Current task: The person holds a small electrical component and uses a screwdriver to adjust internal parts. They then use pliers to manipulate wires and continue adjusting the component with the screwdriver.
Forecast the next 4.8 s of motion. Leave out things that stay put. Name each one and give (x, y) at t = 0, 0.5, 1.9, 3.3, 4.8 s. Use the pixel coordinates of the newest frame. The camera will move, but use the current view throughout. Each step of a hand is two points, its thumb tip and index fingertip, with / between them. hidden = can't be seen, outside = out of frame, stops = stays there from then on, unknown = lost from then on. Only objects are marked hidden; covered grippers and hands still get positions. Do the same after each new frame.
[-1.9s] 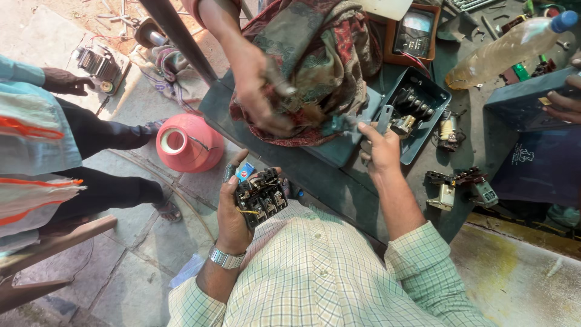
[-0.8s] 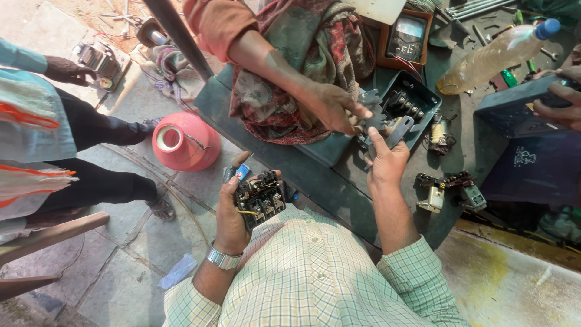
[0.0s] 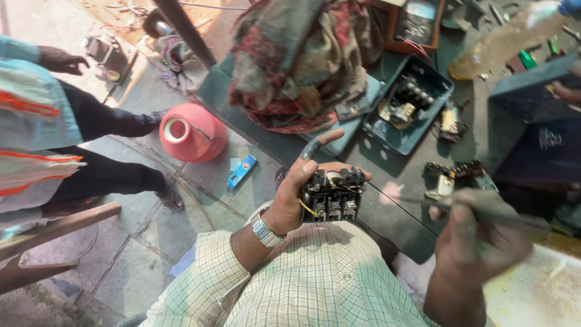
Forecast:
black electrical contactor block: (331, 195) (401, 216) (412, 226) (401, 232) (373, 205)
thin flat metal blade tool: (472, 212) (503, 265) (479, 256) (522, 273) (481, 229)
left hand: (311, 160)/(341, 131) (396, 186)/(411, 149) (406, 200)/(421, 157) (393, 192)/(429, 166) (366, 168)/(391, 145)
right hand: (462, 205)/(456, 197) (487, 253)/(504, 243) (455, 255)/(504, 250) (514, 273)/(549, 265) (465, 239)/(469, 230)

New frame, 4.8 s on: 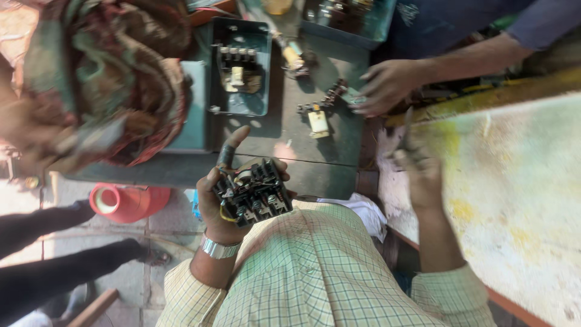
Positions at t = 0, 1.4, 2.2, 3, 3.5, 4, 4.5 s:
black electrical contactor block: (254, 193) (322, 207) (266, 143) (340, 248) (328, 202) (293, 181) (294, 181)
thin flat metal blade tool: (405, 136) (390, 164) (417, 164) (384, 187) (350, 162) (344, 157) (336, 184)
left hand: (210, 170)/(246, 126) (330, 238)/(342, 168) (281, 149)/(268, 114) (257, 310)/(336, 219) (317, 242)/(252, 163) (278, 156)/(306, 134) (280, 153)/(302, 138)
right hand: (397, 154)/(397, 143) (380, 183)/(379, 170) (403, 169)/(407, 159) (369, 199)/(365, 183) (342, 182)/(334, 153) (343, 170)/(333, 144) (339, 193)/(329, 177)

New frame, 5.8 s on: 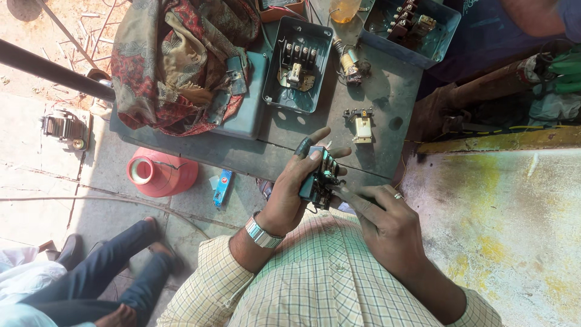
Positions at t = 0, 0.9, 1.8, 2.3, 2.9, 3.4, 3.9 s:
thin flat metal blade tool: (356, 194) (347, 193) (349, 187) (347, 189) (349, 185) (358, 184) (344, 193)
left hand: (315, 152)/(328, 129) (319, 157)/(325, 129) (309, 150)/(319, 126) (315, 155)/(319, 126) (307, 150)/(317, 129) (293, 146)/(316, 127) (285, 147)/(322, 124)
right hand: (354, 209)/(344, 191) (351, 203)/(339, 187) (353, 202)/(339, 181) (350, 200)/(336, 180) (352, 200)/(338, 175) (363, 191)/(348, 169) (353, 219)/(334, 185)

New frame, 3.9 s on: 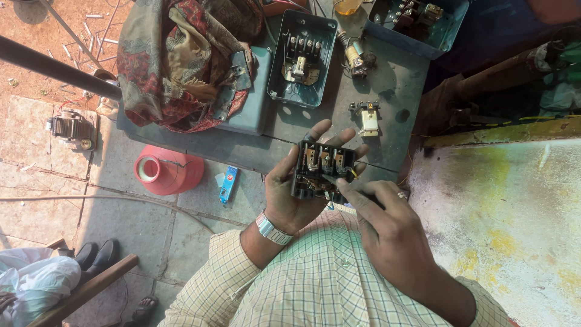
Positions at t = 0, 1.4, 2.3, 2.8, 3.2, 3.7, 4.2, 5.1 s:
black electrical contactor block: (324, 171) (328, 172) (335, 183) (341, 183) (343, 184) (351, 189) (352, 186) (354, 175)
thin flat metal blade tool: (350, 189) (356, 191) (414, 185) (393, 187) (409, 181) (400, 184) (399, 182) (389, 164)
left hand: (290, 143)/(327, 119) (296, 146)/(335, 134) (305, 147)/(354, 143) (315, 146)/(359, 143) (319, 149)/(363, 146) (328, 152)/(371, 151) (328, 151)/(368, 152) (332, 137)/(374, 140)
right hand: (358, 216)/(339, 181) (358, 209)/(342, 180) (409, 189)/(405, 174) (397, 191)/(395, 183) (401, 177)/(401, 173) (388, 179)/(379, 182) (391, 184)/(378, 176) (401, 176)/(381, 162)

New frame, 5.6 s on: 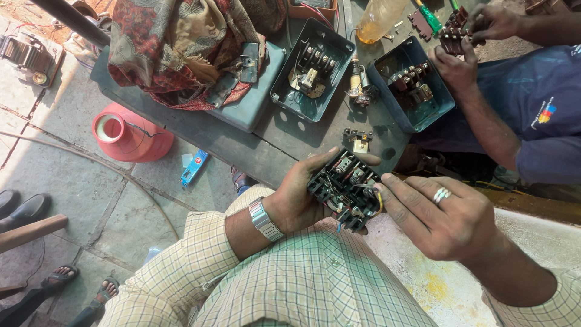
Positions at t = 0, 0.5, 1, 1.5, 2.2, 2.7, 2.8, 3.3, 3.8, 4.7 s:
black electrical contactor block: (347, 190) (350, 190) (354, 191) (360, 195) (366, 194) (358, 174) (353, 137) (295, 130) (299, 115) (341, 194)
thin flat metal blade tool: (386, 188) (400, 188) (414, 192) (419, 210) (453, 182) (499, 208) (495, 214) (450, 243) (445, 243) (413, 215)
left hand: (335, 145)/(376, 163) (338, 147)/(374, 161) (340, 141)/(385, 156) (349, 145)/(394, 158) (351, 149)/(402, 161) (373, 157)/(391, 147) (372, 147)/(367, 120) (316, 141)/(298, 116) (321, 122)/(299, 82) (324, 159)/(352, 153)
right hand: (394, 204)/(387, 188) (401, 208)/(381, 184) (415, 202)/(412, 186) (414, 227)/(403, 204) (460, 201)/(449, 198) (479, 206)/(483, 196) (478, 213)/(486, 206) (440, 237)/(444, 231) (434, 239)/(440, 231) (409, 215)/(405, 206)

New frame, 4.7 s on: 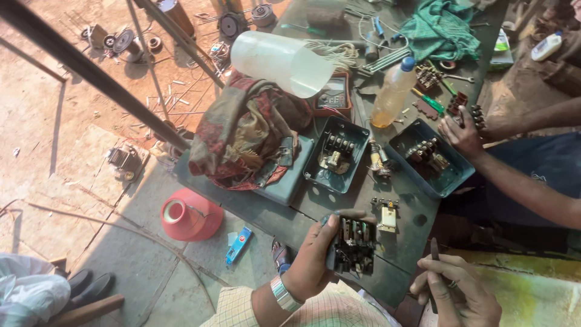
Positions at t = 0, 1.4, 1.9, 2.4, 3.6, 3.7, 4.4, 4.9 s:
black electrical contactor block: (353, 245) (344, 223) (370, 273) (375, 277) (377, 279) stops
thin flat metal blade tool: (435, 272) (403, 239) (409, 260) (404, 281) (412, 289) (413, 290) (413, 290) (417, 296)
left hand: (334, 214)/(363, 211) (307, 200)/(354, 193) (350, 229)/(393, 254) (358, 234)/(398, 259) (362, 237)/(402, 263) stops
right hand: (431, 272)/(424, 263) (401, 256)/(426, 217) (436, 291)/(413, 256) (410, 301)/(396, 273) (404, 295)/(393, 275) (405, 297)/(394, 275) (400, 298)/(395, 277) (402, 303)/(393, 280)

